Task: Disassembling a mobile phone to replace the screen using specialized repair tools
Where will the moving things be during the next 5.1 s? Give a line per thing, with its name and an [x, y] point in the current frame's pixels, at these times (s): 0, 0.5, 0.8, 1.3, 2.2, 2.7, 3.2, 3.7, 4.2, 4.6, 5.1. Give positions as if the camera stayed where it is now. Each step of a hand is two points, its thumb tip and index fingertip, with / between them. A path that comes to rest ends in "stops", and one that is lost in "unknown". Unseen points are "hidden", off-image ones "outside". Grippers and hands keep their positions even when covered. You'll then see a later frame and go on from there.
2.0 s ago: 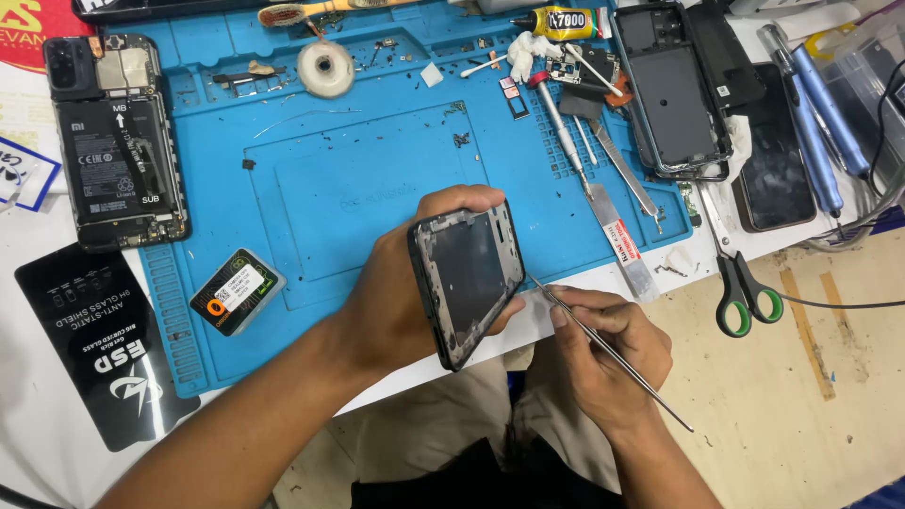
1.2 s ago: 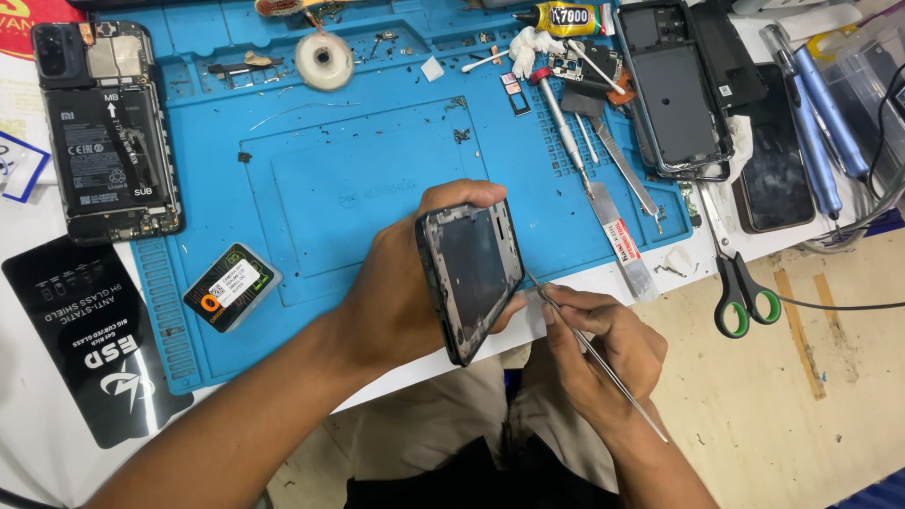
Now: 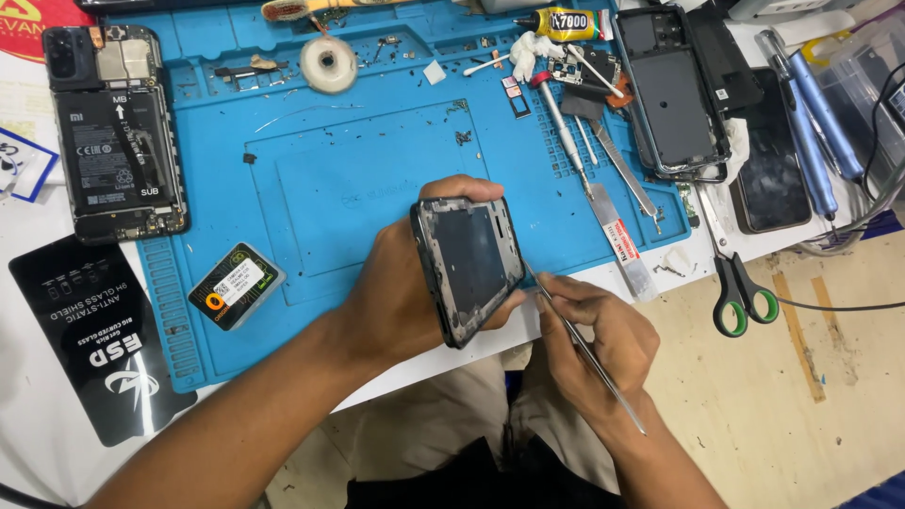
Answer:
black phone mid-frame: [470, 267] [466, 264] [466, 267] [469, 256] [465, 254] [461, 246] [458, 243] [457, 241] [473, 232] [486, 234] [465, 213]
long metal tweezers: [587, 352] [606, 346] [604, 346] [581, 334] [584, 323] [573, 295] [570, 290] [569, 291] [591, 338] [598, 352] [592, 362]
left hand: [525, 300]/[495, 194] [520, 304]/[486, 191] [520, 304]/[488, 193] [526, 297]/[489, 199] [524, 297]/[493, 211] [517, 298]/[482, 189] [512, 300]/[486, 205] [514, 299]/[481, 190] [525, 315]/[497, 195] [528, 313]/[520, 220] [494, 261]/[488, 180]
right hand: [546, 295]/[560, 311] [558, 302]/[576, 314] [557, 303]/[575, 314] [543, 284]/[558, 299] [540, 272]/[555, 290] [534, 245]/[544, 260] [530, 245]/[543, 257] [527, 240]/[540, 252] [545, 292]/[557, 301] [561, 311]/[571, 319] [548, 307]/[566, 327]

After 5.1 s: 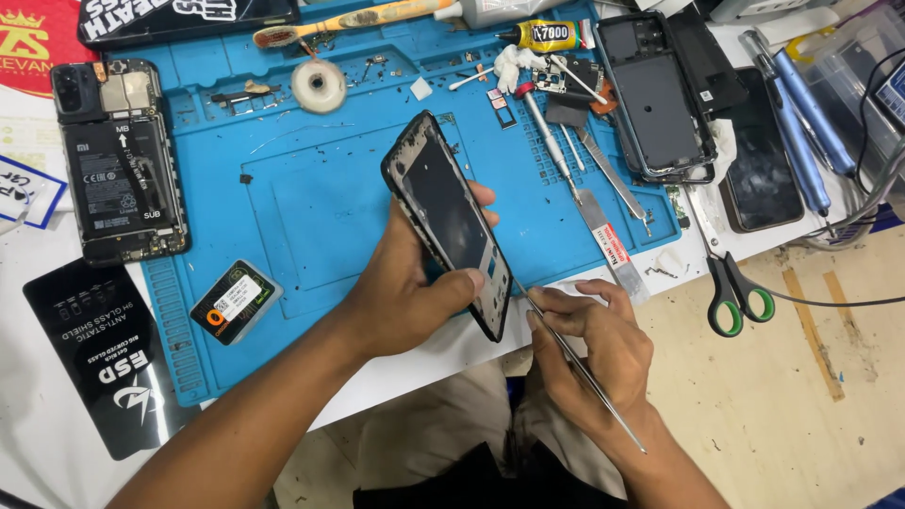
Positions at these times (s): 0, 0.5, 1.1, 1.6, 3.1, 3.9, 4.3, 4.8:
long metal tweezers: [581, 368] [561, 373] [587, 365] [570, 359] [587, 378] [691, 380] [661, 406] [660, 392]
left hand: [478, 272]/[470, 194] [457, 240]/[484, 228] [464, 250]/[492, 212] [463, 233]/[487, 212] [456, 240]/[387, 144] [452, 246]/[395, 148] stops
right hand: [537, 314]/[555, 333] [530, 316]/[542, 338] [535, 314]/[553, 330] [526, 308]/[541, 327] [530, 332]/[553, 349] [611, 359]/[601, 347] [583, 407]/[550, 407] [564, 343]/[574, 356]

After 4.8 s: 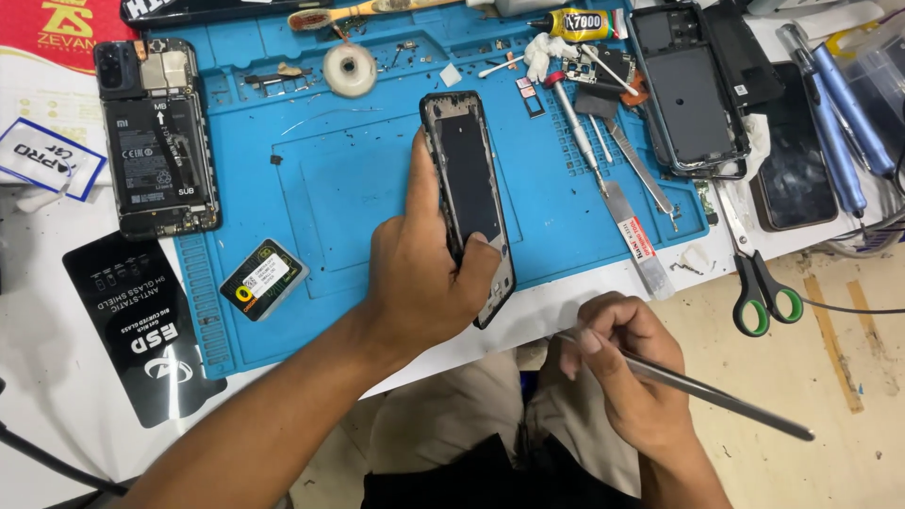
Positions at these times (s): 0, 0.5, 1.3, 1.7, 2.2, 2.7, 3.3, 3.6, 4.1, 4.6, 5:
long metal tweezers: [684, 385] [614, 362] [581, 377] [574, 359] [569, 329] [566, 304] [558, 285] [551, 283] [541, 262] [532, 245] [555, 284]
left hand: [477, 235]/[427, 130] [474, 242]/[419, 132] [474, 234]/[419, 126] [461, 217]/[400, 133] [459, 218]/[397, 136] [457, 221]/[399, 137] [456, 222]/[400, 139] [458, 221]/[401, 143] stops
right hand: [587, 333]/[596, 347] [549, 319]/[555, 322] [529, 320]/[542, 322] [528, 300]/[537, 301] [523, 278]/[527, 275] [515, 256]/[520, 255] [510, 244]/[514, 245] [507, 239]/[513, 241] [499, 221]/[502, 220] [491, 197]/[500, 212] [503, 237]/[514, 244]

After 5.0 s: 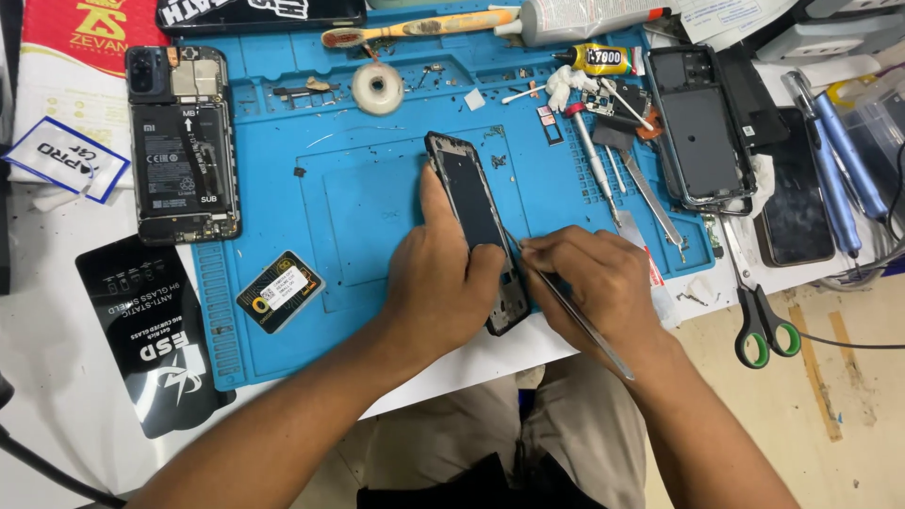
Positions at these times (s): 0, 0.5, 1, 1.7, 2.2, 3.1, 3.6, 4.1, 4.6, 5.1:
black phone mid-frame: [478, 229] [478, 232] [480, 232] [480, 232] [484, 231] [479, 234] [481, 235] [482, 234] [531, 259] [541, 274]
long metal tweezers: [573, 311] [555, 263] [546, 240] [546, 232] [607, 386] [564, 297] [548, 254] [627, 223] [772, 353] [788, 385]
left hand: [482, 246]/[431, 166] [484, 246]/[428, 165] [486, 249]/[430, 168] [487, 248]/[429, 170] [484, 249]/[429, 169] [483, 251]/[428, 169] [485, 250]/[431, 167] [484, 251]/[433, 164] [524, 297]/[492, 180] [532, 311]/[509, 183]
right hand: [523, 262]/[534, 270] [512, 220]/[523, 229] [504, 199]/[511, 202] [509, 195]/[514, 195] [551, 328]/[562, 335] [523, 244]/[533, 260] [508, 211]/[515, 216] [552, 189]/[565, 191] [687, 320]/[665, 301] [692, 368]/[640, 351]

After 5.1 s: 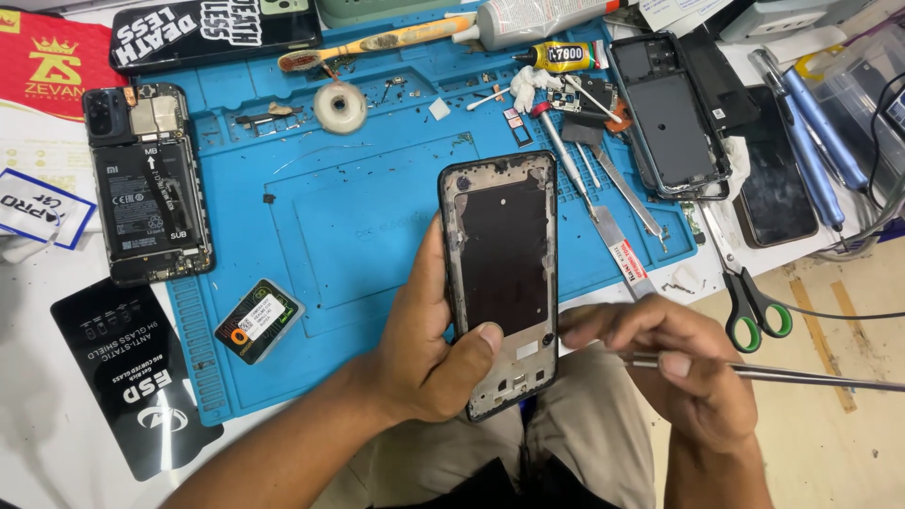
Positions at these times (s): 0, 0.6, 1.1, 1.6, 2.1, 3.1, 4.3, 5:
black phone mid-frame: [502, 283] [528, 307] [519, 322] [519, 331] [521, 330] [531, 339] [504, 353] [496, 357]
long metal tweezers: [761, 373] [686, 268] [611, 279] [604, 278] [653, 274] [630, 264] [608, 285] [612, 291]
left hand: [494, 323]/[464, 194] [507, 342]/[498, 216] [511, 347]/[508, 235] [509, 355]/[519, 245] [506, 346]/[520, 233] [520, 362]/[563, 251] [578, 369]/[548, 305] [548, 396]/[523, 320]
right hand: [665, 363]/[615, 349] [573, 276]/[584, 246] [601, 250]/[590, 271] [604, 287]/[611, 298] [633, 294]/[616, 290] [594, 286]/[603, 299] [579, 294]/[555, 311] [581, 306]/[567, 328]

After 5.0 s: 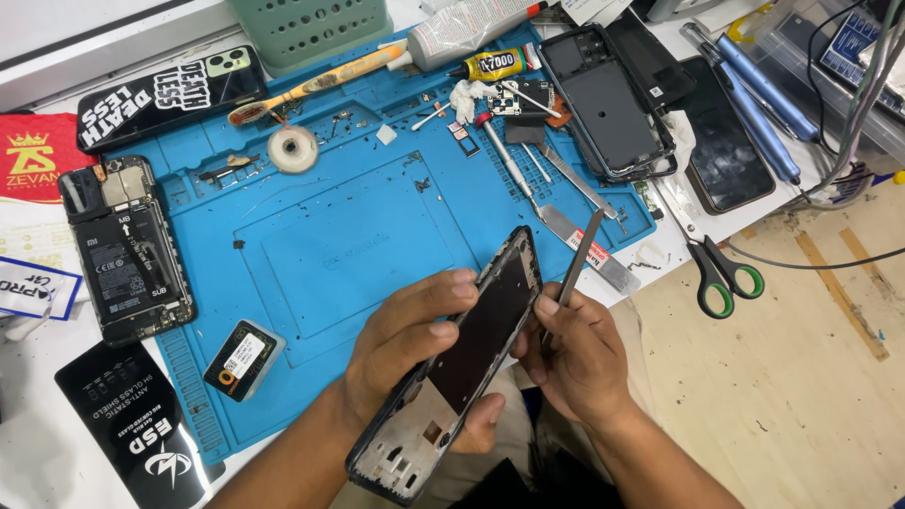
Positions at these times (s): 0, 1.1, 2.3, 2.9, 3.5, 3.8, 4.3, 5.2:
black phone mid-frame: [455, 365] [454, 345] [477, 346] [419, 302] [406, 289] [409, 294] [413, 298] [411, 328]
long metal tweezers: [570, 283] [593, 343] [578, 353] [566, 356] [561, 350] [570, 344] [577, 347] [691, 352]
left hand: [499, 396]/[448, 330] [507, 365]/[460, 301] [533, 368]/[485, 296] [477, 323]/[415, 239] [454, 306]/[402, 230] [459, 312]/[406, 233] [464, 315]/[409, 236] [459, 346]/[402, 268]
right hand: [543, 301]/[534, 325] [540, 314]/[549, 316] [539, 314]/[534, 319] [524, 316]/[532, 326] [522, 313]/[529, 324] [527, 310]/[534, 318] [531, 313]/[542, 325] [618, 325]/[609, 308]

